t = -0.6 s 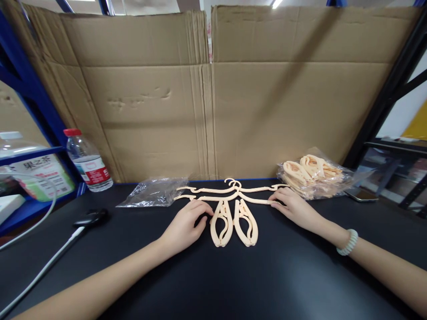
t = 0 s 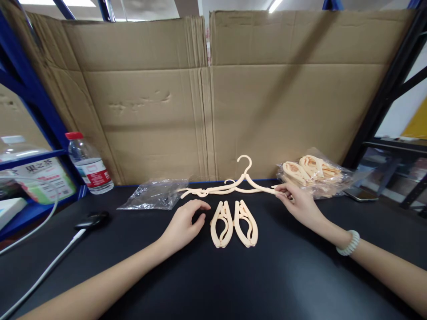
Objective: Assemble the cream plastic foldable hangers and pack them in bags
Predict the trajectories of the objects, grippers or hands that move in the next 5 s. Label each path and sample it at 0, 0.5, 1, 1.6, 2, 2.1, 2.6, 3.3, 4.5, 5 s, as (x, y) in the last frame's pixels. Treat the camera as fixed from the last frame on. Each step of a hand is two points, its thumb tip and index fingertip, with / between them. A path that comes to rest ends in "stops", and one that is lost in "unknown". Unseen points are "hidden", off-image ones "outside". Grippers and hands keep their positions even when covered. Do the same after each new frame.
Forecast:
cream foldable hanger: (244, 179) (237, 186) (234, 189) (237, 194) (237, 193) (236, 192) (236, 192) (236, 190) (245, 235) (244, 241)
left hand: (203, 213)/(210, 210) (203, 205)/(202, 189) (204, 209)/(210, 198) (207, 210)/(211, 202) (208, 211)/(212, 204) (208, 211)/(212, 204) (209, 210)/(211, 209) (213, 210)/(211, 213) (220, 213)/(214, 220) (230, 227)/(228, 230)
right hand: (277, 193)/(275, 193) (277, 197)/(271, 194) (275, 200)/(265, 194) (287, 196)/(274, 193) (285, 196)/(276, 191) (286, 195)/(277, 190) (285, 194)/(277, 190) (287, 199)/(272, 191) (274, 200)/(274, 196) (264, 251)/(245, 240)

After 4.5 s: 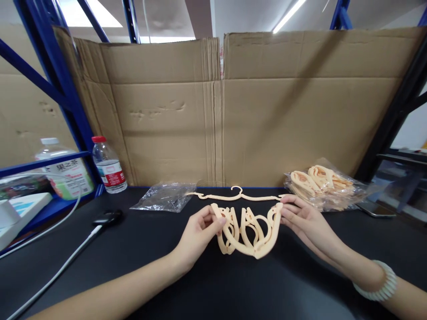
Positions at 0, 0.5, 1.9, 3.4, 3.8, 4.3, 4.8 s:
cream foldable hanger: (252, 242) (252, 245) (248, 245) (272, 228) stops
cream foldable hanger: (240, 195) (240, 195) (240, 195) (240, 195) (248, 196) (253, 181) (260, 174)
left hand: (228, 217)/(222, 224) (238, 231)/(235, 234) (242, 238)/(236, 236) (225, 222)/(228, 215) (221, 216)/(223, 216) (211, 209)/(209, 205) (207, 206)/(204, 196)
right hand: (282, 208)/(282, 204) (271, 258)/(252, 246) (270, 261)/(261, 265) (282, 206)/(274, 197) (278, 209)/(274, 210) (285, 202)/(285, 204) (297, 198)/(296, 198)

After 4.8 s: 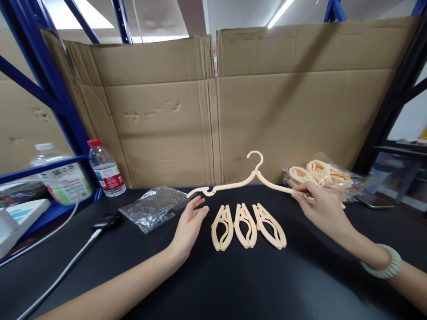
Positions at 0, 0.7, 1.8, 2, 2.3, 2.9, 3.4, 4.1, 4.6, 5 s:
cream foldable hanger: (256, 172) (240, 191) (241, 191) (241, 193) (248, 205) (249, 243) (253, 248) (263, 235) (289, 221) (283, 213)
left hand: (206, 205)/(203, 196) (214, 210)/(214, 201) (217, 213)/(216, 202) (219, 211)/(213, 200) (219, 209)/(211, 199) (238, 229)/(235, 217) (244, 238)/(247, 225) (240, 238)/(242, 223) (239, 258)/(252, 243) (253, 296)/(255, 242)
right hand: (295, 193)/(294, 194) (287, 202)/(280, 197) (283, 203)/(277, 194) (285, 200)/(277, 194) (292, 196)/(291, 193) (275, 262)/(255, 248) (276, 278)/(250, 246) (278, 240)/(269, 248) (284, 211)/(304, 223) (278, 265)/(261, 226)

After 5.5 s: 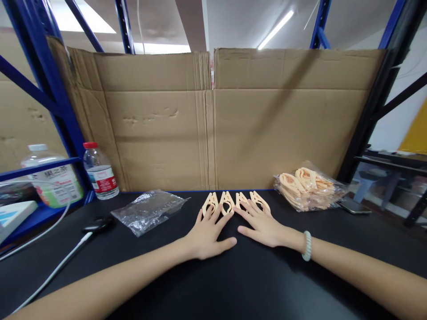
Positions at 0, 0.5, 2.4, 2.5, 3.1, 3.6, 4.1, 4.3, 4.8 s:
clear plastic bag: (149, 211) (149, 211) (142, 214) (145, 212) (174, 210) (250, 255) (244, 254) (246, 258) (249, 263)
left hand: (237, 242)/(233, 212) (228, 225)/(229, 205) (184, 215)/(183, 200) (175, 215)/(178, 206) (190, 214)/(199, 213) outside/(281, 310) (220, 223)/(222, 223) (231, 259)/(237, 251) (241, 314)/(252, 245)
right hand: (238, 230)/(235, 208) (239, 215)/(235, 203) (271, 200)/(268, 202) (262, 205)/(261, 212) (264, 205)/(263, 211) (264, 216)/(258, 214) (256, 299)/(235, 237) outside/(236, 241) outside/(235, 241)

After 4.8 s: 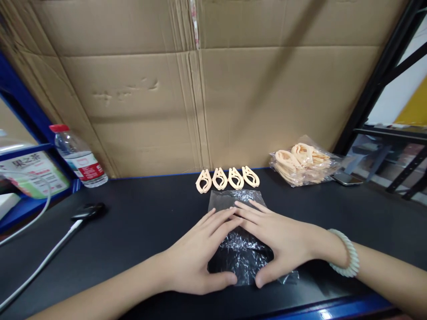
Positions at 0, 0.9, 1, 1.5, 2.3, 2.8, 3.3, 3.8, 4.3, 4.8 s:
cream foldable hanger: (250, 177) (250, 177) (250, 177) (249, 177) (287, 204) (283, 279) (276, 267) (261, 237) (248, 216) (246, 210)
clear plastic bag: (242, 238) (243, 239) (245, 238) (246, 232) (242, 231) (241, 230) (239, 227) (235, 227) stops
left hand: (234, 282)/(245, 221) (232, 268)/(251, 231) (230, 267)/(251, 235) (229, 268)/(250, 253) (229, 263)/(249, 258) (231, 266)/(249, 251) (234, 266)/(244, 250) (234, 264)/(251, 239) (234, 264)/(251, 242) (232, 263)/(253, 245)
right hand: (261, 290)/(228, 219) (262, 284)/(225, 224) (257, 249)/(232, 223) (257, 174)/(239, 169) (307, 203)/(299, 203) outside/(310, 319) outside/(290, 302) (290, 284)/(263, 257) (259, 238)/(261, 247) (253, 232)/(257, 240)

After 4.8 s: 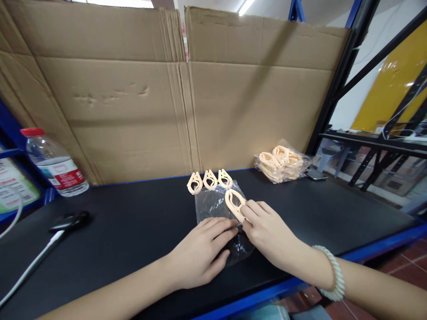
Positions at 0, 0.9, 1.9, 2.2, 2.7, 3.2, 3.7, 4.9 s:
cream foldable hanger: (225, 180) (225, 180) (242, 183) (254, 181) (276, 239) (244, 243) (246, 245) (234, 208)
left hand: (226, 251)/(243, 233) (226, 252)/(244, 234) (225, 246)/(239, 240) (222, 243)/(239, 238) (221, 241)/(240, 231) (221, 240)/(243, 225) (221, 242)/(241, 223) (224, 245)/(243, 228)
right hand: (243, 222)/(247, 229) (243, 223)/(242, 216) (255, 183)/(250, 183) (266, 179)/(260, 181) (311, 247)/(304, 246) (264, 281)/(256, 285) (259, 279)/(249, 277) (241, 193)/(242, 196)

